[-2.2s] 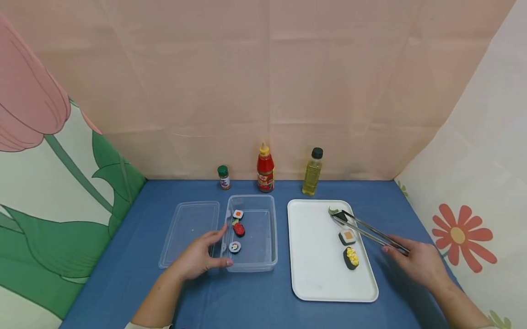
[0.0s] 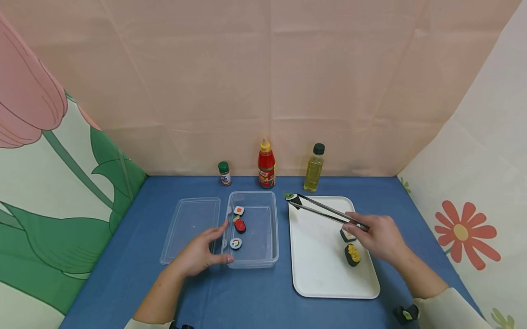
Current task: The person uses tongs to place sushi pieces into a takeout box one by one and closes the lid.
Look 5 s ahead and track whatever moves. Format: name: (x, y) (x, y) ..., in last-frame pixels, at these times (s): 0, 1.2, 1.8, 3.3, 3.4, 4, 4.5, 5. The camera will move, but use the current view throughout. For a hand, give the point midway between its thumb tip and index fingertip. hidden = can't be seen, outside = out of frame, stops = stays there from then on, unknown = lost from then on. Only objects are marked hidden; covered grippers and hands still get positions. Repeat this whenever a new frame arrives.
metal tongs: (329, 212) (292, 207) (285, 206) (279, 201) (280, 200) (295, 206) (304, 210) (312, 218)
cone-shaped sushi hand roll with green filling: (293, 200) (260, 203) (255, 209) stops
right hand: (341, 221) (304, 213) (297, 207) (289, 200) (291, 201) (304, 208) (313, 214) (324, 224)

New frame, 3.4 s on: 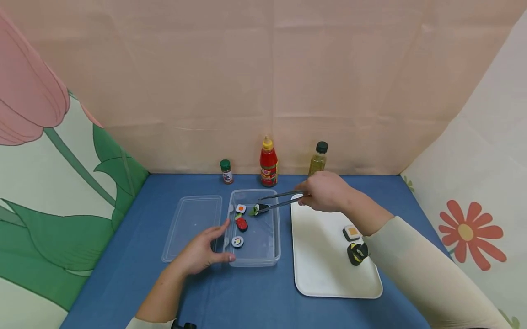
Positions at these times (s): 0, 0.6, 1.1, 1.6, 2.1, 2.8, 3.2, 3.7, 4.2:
metal tongs: (282, 199) (297, 205) (306, 209) (315, 217) (332, 224) (361, 229) (376, 233) (385, 240) (393, 244)
right hand: (293, 200) (306, 207) (315, 213) (327, 223) (342, 231) (372, 239) (389, 244) (398, 250) (406, 254)

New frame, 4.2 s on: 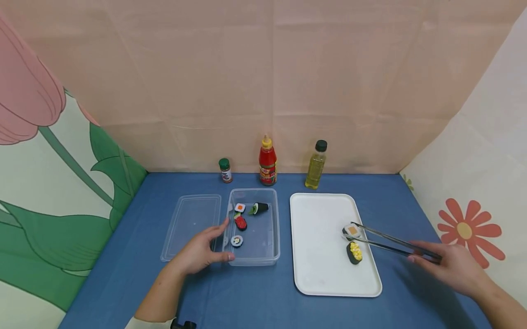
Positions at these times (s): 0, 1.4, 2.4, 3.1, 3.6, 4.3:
metal tongs: (392, 243) (366, 233) (336, 217) (309, 214) (298, 213) (288, 208)
square sushi roll with orange center: (351, 231) (326, 221) (296, 210) (271, 212) (262, 214) (257, 218)
right hand: (405, 253) (378, 242) (349, 225) (321, 220) (310, 216) (296, 209)

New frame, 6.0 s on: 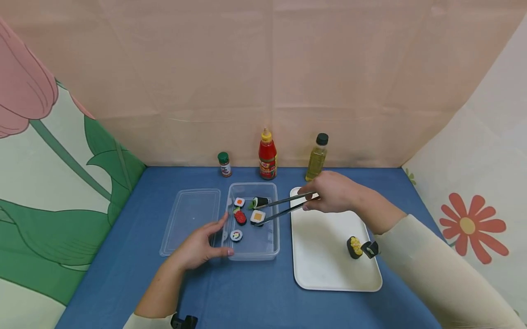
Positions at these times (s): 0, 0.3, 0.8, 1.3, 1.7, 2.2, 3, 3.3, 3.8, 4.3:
metal tongs: (288, 205) (295, 207) (305, 210) (316, 216) (329, 222) (357, 233) (391, 249) (403, 251) (407, 258) (405, 255)
right hand: (297, 204) (302, 206) (315, 212) (329, 221) (341, 228) (369, 239) (404, 256) (416, 260) (419, 268) (416, 265)

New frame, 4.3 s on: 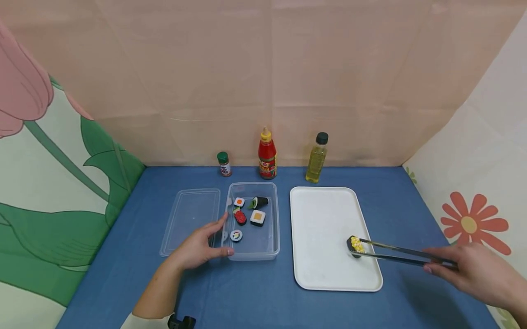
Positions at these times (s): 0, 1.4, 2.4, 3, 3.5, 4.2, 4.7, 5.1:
metal tongs: (407, 255) (374, 227) (336, 208) (306, 210) (294, 215) (283, 218) (289, 214) (300, 216)
yellow corn gunkan sushi: (356, 246) (326, 227) (288, 213) (264, 219) (257, 228) (255, 233) stops
right hand: (418, 265) (388, 234) (350, 212) (321, 210) (305, 214) (292, 214) (299, 212) (310, 215)

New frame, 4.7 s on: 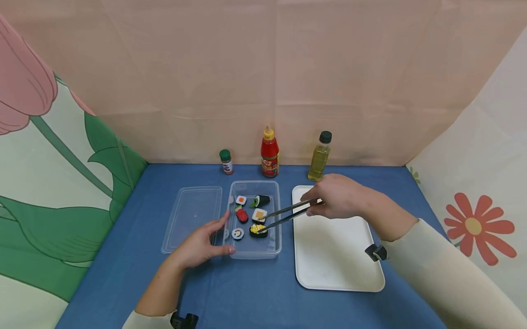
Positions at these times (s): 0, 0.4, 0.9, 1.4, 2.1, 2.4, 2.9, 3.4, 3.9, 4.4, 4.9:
metal tongs: (291, 213) (303, 215) (317, 219) (346, 222) (389, 227) (402, 227) (412, 233) (405, 234) (402, 235) stops
right hand: (301, 211) (313, 214) (331, 222) (360, 231) (397, 237) (412, 238) (422, 243) (416, 256) (413, 263) (412, 262) (404, 243)

